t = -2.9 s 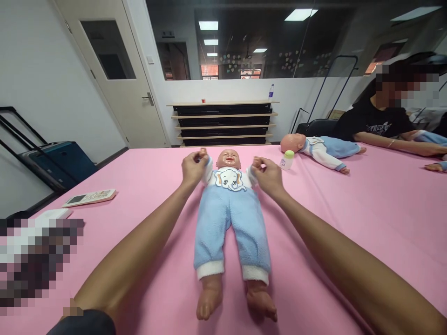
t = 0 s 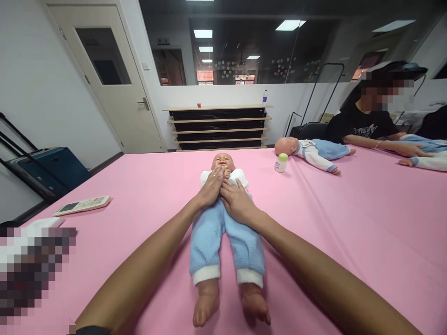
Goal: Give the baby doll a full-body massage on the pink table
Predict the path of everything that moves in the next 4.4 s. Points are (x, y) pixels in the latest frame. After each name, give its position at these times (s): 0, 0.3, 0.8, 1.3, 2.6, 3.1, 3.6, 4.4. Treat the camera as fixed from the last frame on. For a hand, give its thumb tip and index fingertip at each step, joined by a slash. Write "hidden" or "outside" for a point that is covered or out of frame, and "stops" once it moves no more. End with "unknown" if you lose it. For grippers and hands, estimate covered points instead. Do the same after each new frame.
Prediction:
left hand: (220, 172)/(226, 167) (210, 173)/(207, 162) (172, 186)/(169, 183) (177, 186)/(168, 177) (180, 283)/(174, 282) (175, 295)/(168, 295) (172, 259)/(171, 250) (209, 239)/(207, 245)
right hand: (223, 198)/(214, 187) (237, 186)/(237, 170) (278, 184)/(280, 181) (274, 187)/(281, 179) (276, 181)/(278, 180) (276, 182)/(279, 180) (270, 167)/(273, 165) (236, 168)/(238, 170)

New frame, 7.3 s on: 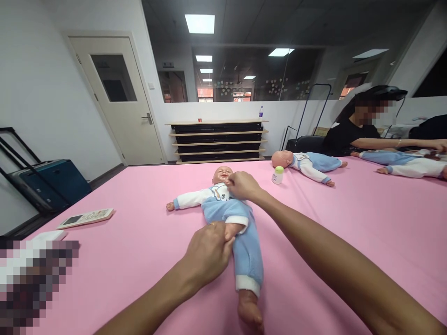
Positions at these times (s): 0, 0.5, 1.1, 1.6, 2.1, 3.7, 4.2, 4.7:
left hand: (229, 238)/(228, 241) (174, 293)/(167, 306) (204, 242)/(199, 247) (230, 238)/(229, 241) (171, 291)/(164, 305) (169, 293)/(161, 309) (162, 273)/(162, 259) (177, 210)/(177, 209)
right hand: (230, 184)/(233, 186) (275, 191)/(276, 190) (250, 174)/(254, 176) (232, 186)/(235, 188) unknown

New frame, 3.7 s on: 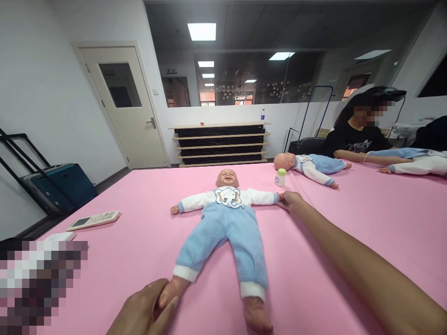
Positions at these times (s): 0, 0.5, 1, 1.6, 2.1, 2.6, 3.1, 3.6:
left hand: (174, 295)/(166, 310) (168, 274)/(167, 260) (181, 212)/(181, 212) (178, 204)/(179, 202) (217, 186)/(217, 187) (224, 192)/(225, 191) (178, 203)/(178, 204) (211, 182)/(209, 184)

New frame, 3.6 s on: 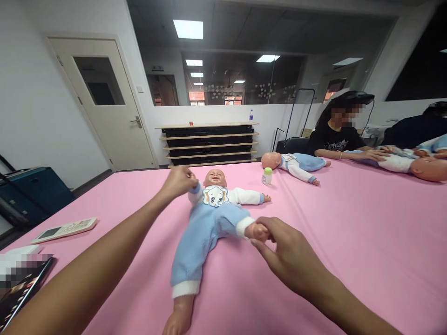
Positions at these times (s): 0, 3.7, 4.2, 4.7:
left hand: (196, 183)/(193, 184) (188, 172)/(188, 170) unknown
right hand: (258, 239)/(258, 238) (257, 234)/(260, 239) (276, 290)/(284, 298) (269, 204)/(262, 192)

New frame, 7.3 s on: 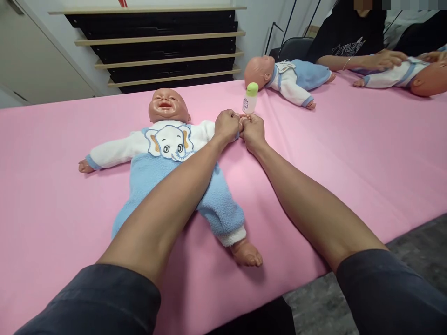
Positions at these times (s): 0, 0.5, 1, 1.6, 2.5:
baby doll in blue and white elephant romper: (171, 175) (169, 176) (170, 175) (170, 175) (186, 167)
left hand: (237, 115)/(239, 119) (238, 117)/(238, 121) (241, 120)/(241, 125) (239, 115)/(238, 124) (112, 173)/(112, 159)

